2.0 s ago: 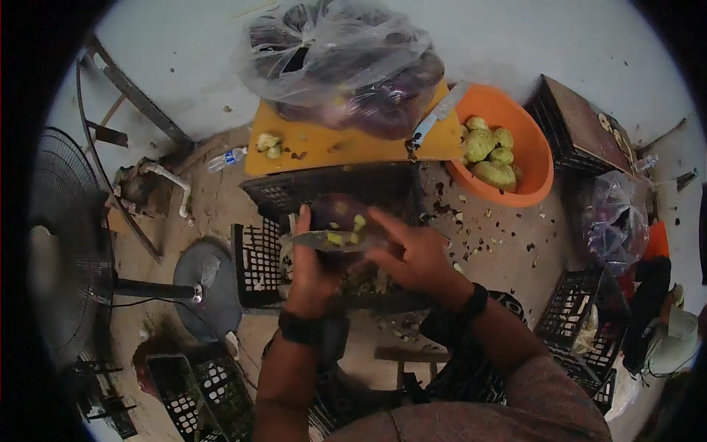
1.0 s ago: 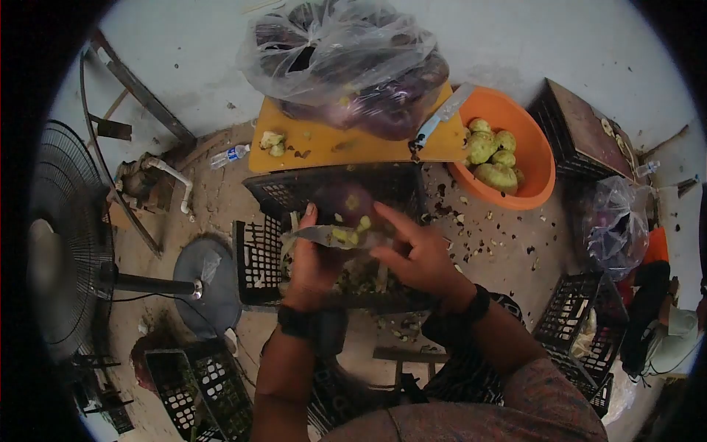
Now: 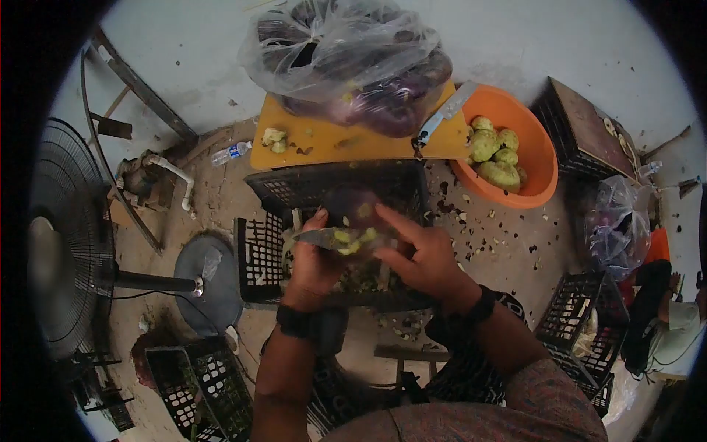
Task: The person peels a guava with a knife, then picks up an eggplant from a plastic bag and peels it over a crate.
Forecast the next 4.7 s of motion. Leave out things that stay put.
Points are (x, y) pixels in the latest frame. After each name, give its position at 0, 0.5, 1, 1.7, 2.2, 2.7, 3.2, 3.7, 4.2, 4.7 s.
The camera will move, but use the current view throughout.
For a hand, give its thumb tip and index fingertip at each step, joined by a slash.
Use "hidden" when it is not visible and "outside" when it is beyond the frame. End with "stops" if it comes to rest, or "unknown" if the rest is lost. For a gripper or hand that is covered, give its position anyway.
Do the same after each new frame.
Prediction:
left hand: (315, 210)/(346, 203) (310, 210)/(341, 203) (318, 212)/(335, 193) (309, 211)/(332, 195) (317, 213)/(332, 192) (312, 215)/(330, 197) (313, 212)/(332, 194) (318, 214)/(330, 190) (309, 216)/(331, 198) (314, 215)/(343, 205)
right hand: (378, 256)/(381, 210) (386, 253)/(382, 213) (383, 255)/(391, 198) (385, 253)/(388, 201) (381, 260)/(387, 199) (384, 254)/(384, 204) (385, 260)/(385, 207) (381, 263)/(387, 203) (386, 256)/(385, 212) (388, 246)/(395, 198)

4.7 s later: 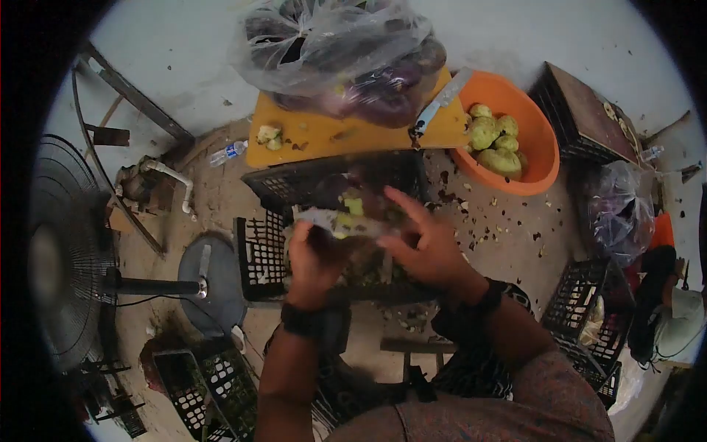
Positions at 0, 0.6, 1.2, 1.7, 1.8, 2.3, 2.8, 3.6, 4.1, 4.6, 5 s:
purple eggplant: (347, 208) (339, 213) (342, 211) (341, 213) (341, 215) (341, 218) stops
pointed steel knife: (345, 224) (329, 210) (326, 212) (325, 216) (323, 220) (330, 233) (334, 229) (339, 234) (333, 225) (333, 234) (333, 239)
left hand: (309, 211)/(338, 200) (302, 211)/(327, 188) (308, 211)/(335, 189) (308, 218)/(336, 194) (306, 219)/(335, 197) (299, 213)/(330, 197) (310, 211)/(341, 196) (309, 205)/(341, 195) (310, 206)/(343, 196) (310, 205)/(339, 194) (306, 207)/(334, 193)
right hand: (385, 239)/(391, 189) (364, 239)/(377, 201) (363, 243)/(378, 202) (366, 242)/(379, 199) (365, 245)/(378, 202) (370, 250)/(377, 208) (372, 247)/(380, 201) (377, 250)/(374, 211) (378, 246)/(378, 200) (377, 252)/(377, 202) (377, 256)/(375, 206)

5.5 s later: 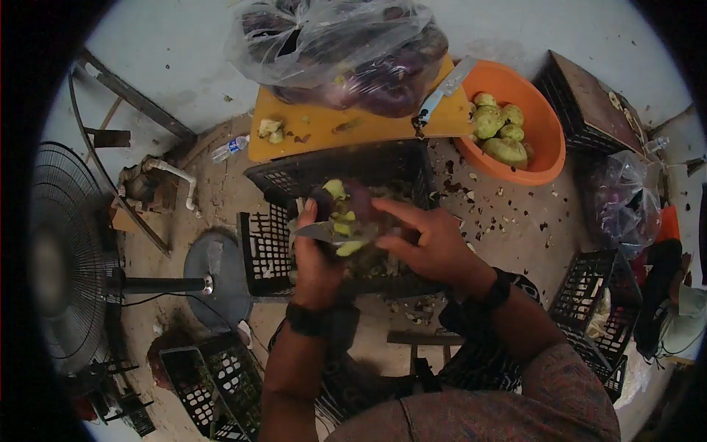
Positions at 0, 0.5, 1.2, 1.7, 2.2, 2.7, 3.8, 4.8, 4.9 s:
purple eggplant: (345, 217) (356, 221) (358, 227) (355, 226) (339, 205) (344, 209) (354, 218) (338, 210) (337, 210)
pointed steel knife: (341, 232) (337, 238) (368, 181) (366, 186) (332, 220) (328, 219) (333, 234) (319, 218) (321, 219)
left hand: (309, 202)/(334, 189) (319, 200)/(344, 190) (324, 198)/(355, 191) (315, 197)/(347, 192) (299, 197)/(330, 185) (306, 203)/(331, 186) (315, 199)/(343, 188) (295, 206)/(326, 187) (295, 206)/(327, 187)
right hand: (385, 244)/(379, 202) (382, 253)/(385, 189) (400, 210)/(399, 184) (398, 211)/(405, 185) (375, 241)/(381, 211) (371, 241)/(381, 198) (383, 247)/(379, 191) (362, 242)/(373, 194) (363, 242)/(372, 196)

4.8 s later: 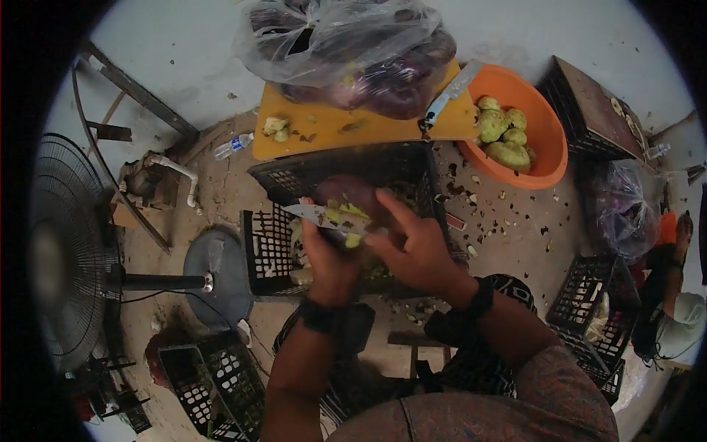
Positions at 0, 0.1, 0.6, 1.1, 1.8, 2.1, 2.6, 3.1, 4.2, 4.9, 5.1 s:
purple eggplant: (347, 210) (346, 210) (345, 212) (344, 215) (344, 214) (344, 216) (350, 207) (347, 203) (364, 201) stops
pointed steel knife: (329, 218) (331, 218) (333, 225) (333, 219) (334, 224) (338, 217) (393, 171) (385, 172) (394, 180) (371, 209) (368, 211)
left hand: (304, 205)/(335, 186) (304, 205)/(336, 187) (302, 202)/(335, 185) (300, 208)/(333, 190) (302, 204)/(336, 187) (305, 209)/(334, 192) (313, 199)/(345, 180) (313, 194)/(337, 179) (325, 188)/(352, 174) (326, 195)/(356, 183) (327, 198)/(358, 184)
right hand: (372, 242)/(383, 195) (372, 243)/(382, 197) (374, 247)/(381, 198) (374, 243)/(378, 197) (376, 246)/(380, 200) (378, 241)/(378, 200) (403, 205)/(397, 188) (412, 217)/(411, 182) (438, 226)/(437, 211) (418, 231)/(424, 224) (411, 239)/(418, 236)

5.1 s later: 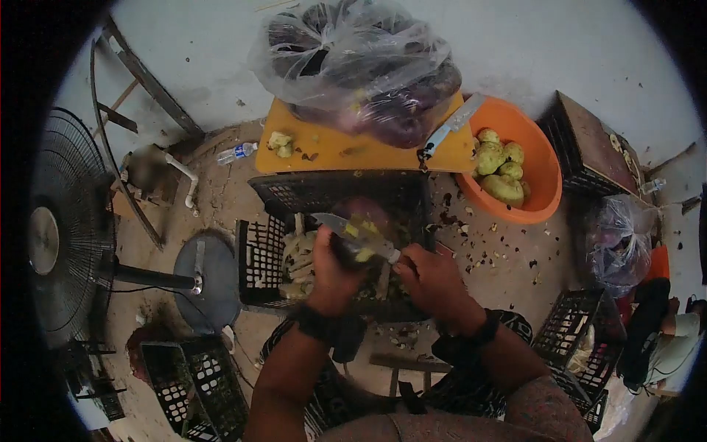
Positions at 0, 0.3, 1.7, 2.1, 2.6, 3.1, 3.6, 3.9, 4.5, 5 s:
purple eggplant: (361, 230) (358, 229) (358, 238) (365, 237) (364, 240) (365, 243) (373, 245) (370, 246) (371, 256) (380, 243)
pointed steel knife: (361, 236) (357, 242) (354, 261) (352, 259) (360, 261) (364, 265) (366, 261) (371, 264) (380, 249) (368, 266)
left hand: (323, 220)/(354, 209) (326, 218)/(352, 208) (322, 222)/(353, 213) (325, 221)/(359, 212) (327, 224)/(362, 216) (328, 222)/(364, 217) (335, 220)/(372, 217) (337, 222)/(366, 220) (344, 226)/(377, 227) (340, 227)/(366, 222)
right hand: (399, 267)/(406, 265) (391, 267)/(403, 266) (394, 276)/(411, 278) (389, 276)/(409, 278) (392, 276)/(411, 274) (397, 278)/(419, 274) (399, 272)/(423, 271) (404, 276)/(423, 270) (413, 266)/(431, 264) (402, 280)/(419, 272)

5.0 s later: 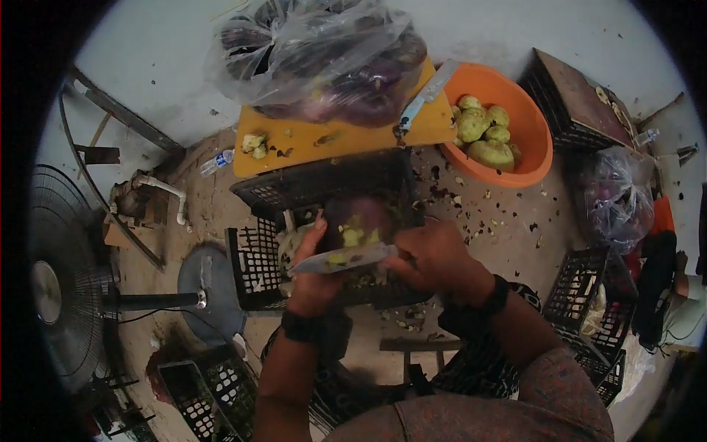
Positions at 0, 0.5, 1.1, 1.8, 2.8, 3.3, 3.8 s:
purple eggplant: (358, 231) (354, 230) (354, 228) (352, 233) (354, 237) (352, 244) (357, 239)
pointed steel knife: (347, 257) (352, 232) (344, 255) (352, 251) (352, 249) (355, 245) (349, 242)
right hand: (384, 266)/(403, 255) (385, 251)/(406, 248) (383, 267)/(403, 259) (387, 261)/(408, 252) (388, 260)/(409, 248) (391, 256)/(413, 246) (389, 252)/(414, 246)

